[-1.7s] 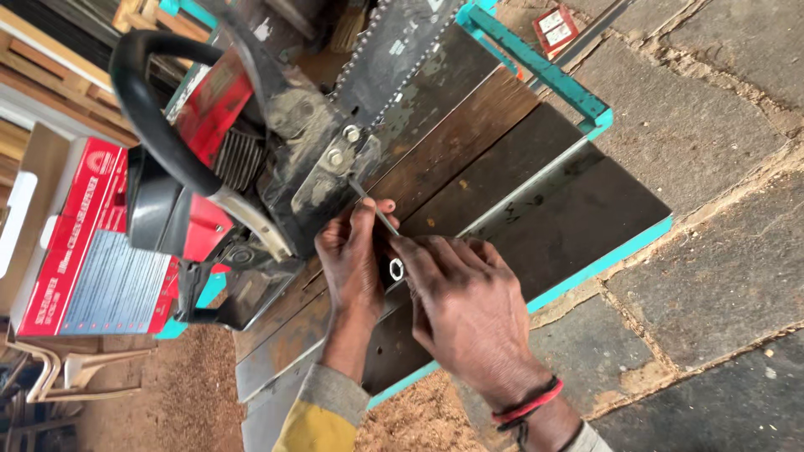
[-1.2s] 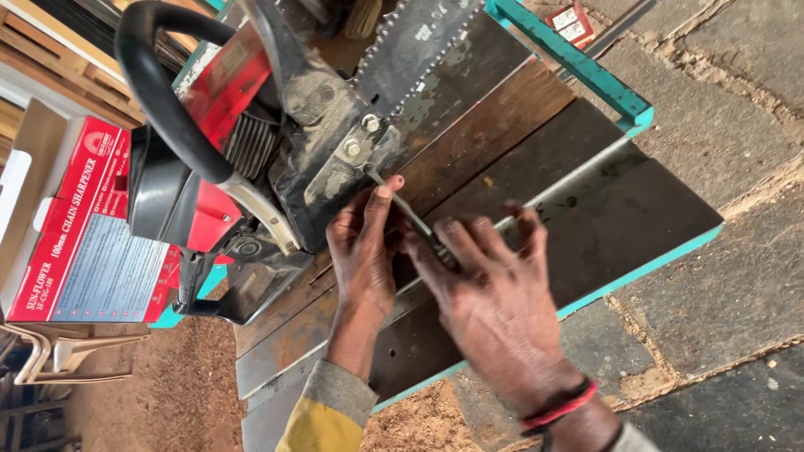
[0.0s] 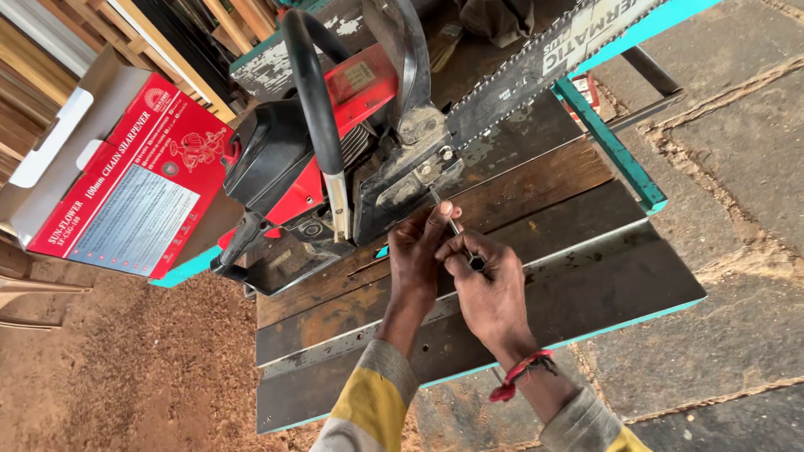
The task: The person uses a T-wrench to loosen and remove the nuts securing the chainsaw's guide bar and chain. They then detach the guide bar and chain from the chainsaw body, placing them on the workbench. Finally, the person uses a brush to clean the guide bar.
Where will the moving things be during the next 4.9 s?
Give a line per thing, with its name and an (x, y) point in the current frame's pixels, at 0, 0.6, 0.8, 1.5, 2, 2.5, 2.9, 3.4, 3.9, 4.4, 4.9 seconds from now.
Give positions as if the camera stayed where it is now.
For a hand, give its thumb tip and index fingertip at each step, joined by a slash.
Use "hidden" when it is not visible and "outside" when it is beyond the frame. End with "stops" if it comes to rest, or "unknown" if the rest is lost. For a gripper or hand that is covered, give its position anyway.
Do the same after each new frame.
steel T-wrench: (457, 231) (452, 250) (471, 260) (458, 259) (464, 263) (467, 262) (491, 253) (490, 267) (493, 272) (517, 277) (475, 254)
left hand: (444, 208)/(455, 214) (435, 216)/(451, 223) (436, 218)/(448, 223) (428, 220)/(442, 222) (429, 220)/(442, 221) (443, 217)/(451, 225) (447, 214)/(452, 221) (446, 226)/(451, 233) (425, 217)/(434, 220) (434, 223)/(442, 229) (427, 243)/(444, 255)
right hand: (452, 263)/(444, 259) (486, 274)/(467, 271) (474, 291)/(470, 290) (476, 295)/(477, 289) (487, 301)/(476, 266) (498, 307)/(473, 291) (542, 253)/(519, 247) (446, 198)/(455, 194) (441, 203)/(461, 195) (473, 201)/(472, 199) (491, 274)/(508, 275)

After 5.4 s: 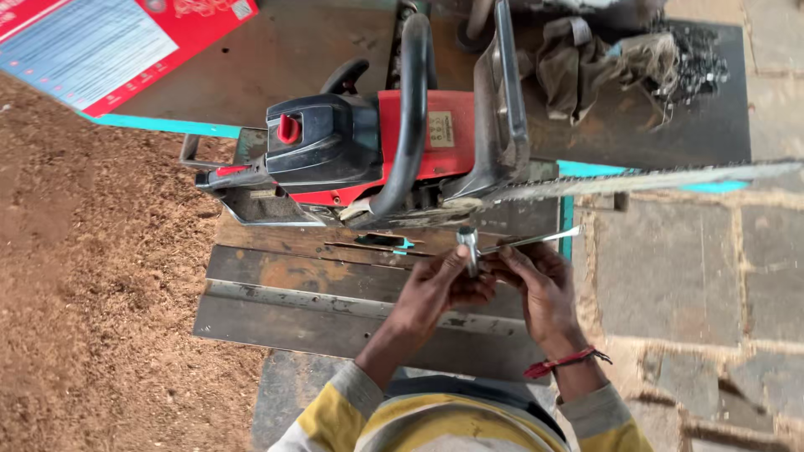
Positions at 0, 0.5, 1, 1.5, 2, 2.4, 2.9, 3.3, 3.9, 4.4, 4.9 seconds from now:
steel T-wrench: (505, 245) (487, 243) (470, 227) (473, 226) (488, 231) (493, 230) (490, 233) (430, 252) (478, 235) (478, 243) (432, 242)
left hand: (461, 250)/(485, 262) (450, 266)/(467, 235) (442, 234)/(441, 229) (447, 230)/(452, 227) (461, 238)/(468, 239) (461, 238)/(466, 240) (461, 240)/(464, 236) (444, 235)/(466, 236) (444, 239)/(446, 236) (440, 242)/(435, 240) (418, 246)/(440, 242)
right hand: (508, 256)/(502, 248) (534, 236)/(521, 236) (524, 225)/(518, 219) (524, 221)/(517, 219) (532, 225)/(524, 224) (532, 229)/(523, 223) (529, 229)/(523, 227) (427, 262)/(426, 253) (482, 232)/(474, 231) (492, 238)/(481, 234) (418, 243)/(423, 229)

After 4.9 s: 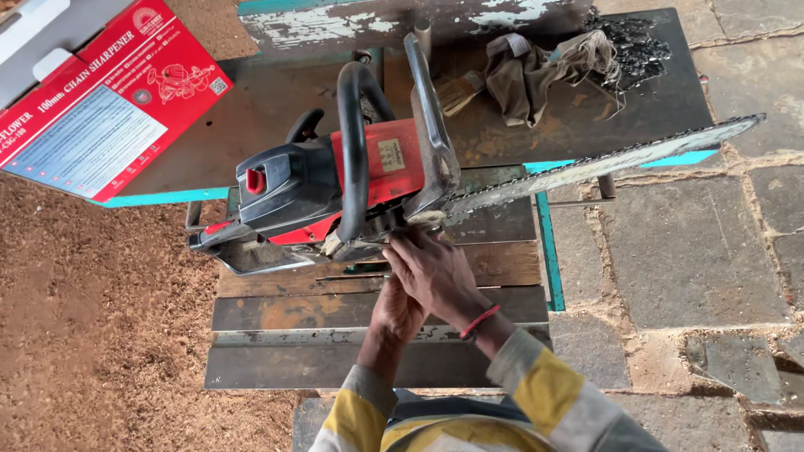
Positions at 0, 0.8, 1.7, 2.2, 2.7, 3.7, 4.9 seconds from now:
red and black chainsaw: (387, 191) (387, 191) (387, 191) (375, 164) (362, 122) (351, 95) (347, 98)
steel T-wrench: (404, 251) (402, 261) (403, 288) stops
small metal bar nut: hidden hidden hidden hidden (407, 151) (393, 98) (397, 96)
left hand: (400, 259)/(422, 251) (402, 266)/(426, 250) (397, 215)/(370, 135) (347, 130)/(364, 92) (326, 40)/(328, 13) (365, 63)/(341, 11) (349, 70)/(339, 19)
right hand: (388, 255)/(391, 240) (363, 280)/(366, 271) (429, 227)/(437, 227) (409, 215)/(425, 221) (400, 153)/(420, 159) (380, 97)/(415, 106) (389, 101)/(421, 104)

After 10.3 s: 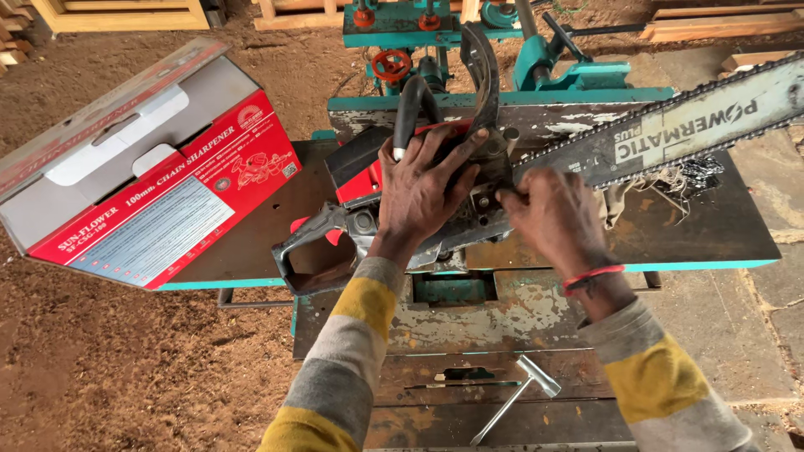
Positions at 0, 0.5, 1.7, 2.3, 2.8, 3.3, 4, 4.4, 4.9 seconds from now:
steel T-wrench: (513, 398) (513, 398) (513, 398) (513, 398) (513, 398) (513, 398) (512, 386) (544, 190) (513, 151)
small metal bar nut: (505, 195) (503, 194) (513, 194) (630, 229) (624, 228) (614, 226) stops
right hand: (509, 202)/(525, 207) (499, 197)/(517, 201) (506, 189)/(525, 186) (616, 226)/(625, 223) (610, 210)/(611, 202) (476, 198)/(490, 194) (538, 380)/(535, 361) (529, 229)/(542, 218) (494, 196)/(516, 180)

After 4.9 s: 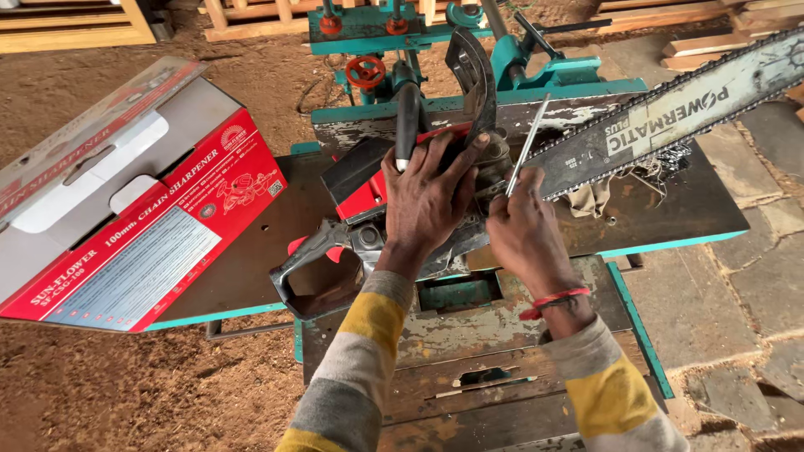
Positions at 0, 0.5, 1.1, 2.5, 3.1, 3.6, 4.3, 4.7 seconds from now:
steel T-wrench: (523, 157) (486, 152) (469, 174) (516, 253) (507, 160) (474, 175) (469, 184) (475, 181)
left hand: (471, 174)/(480, 138) (456, 187)/(474, 145) (422, 143)/(423, 109) (445, 229)/(397, 101) (446, 229)/(399, 103) (446, 230)/(400, 107) (439, 233)/(436, 139) (443, 214)/(438, 137)
right hand: (503, 201)/(522, 184) (504, 207)/(509, 159) (498, 210)/(487, 175) (495, 228)/(524, 219) (520, 200)/(539, 200) (506, 221)/(531, 231) (505, 231)/(517, 224) (506, 223)/(515, 218)

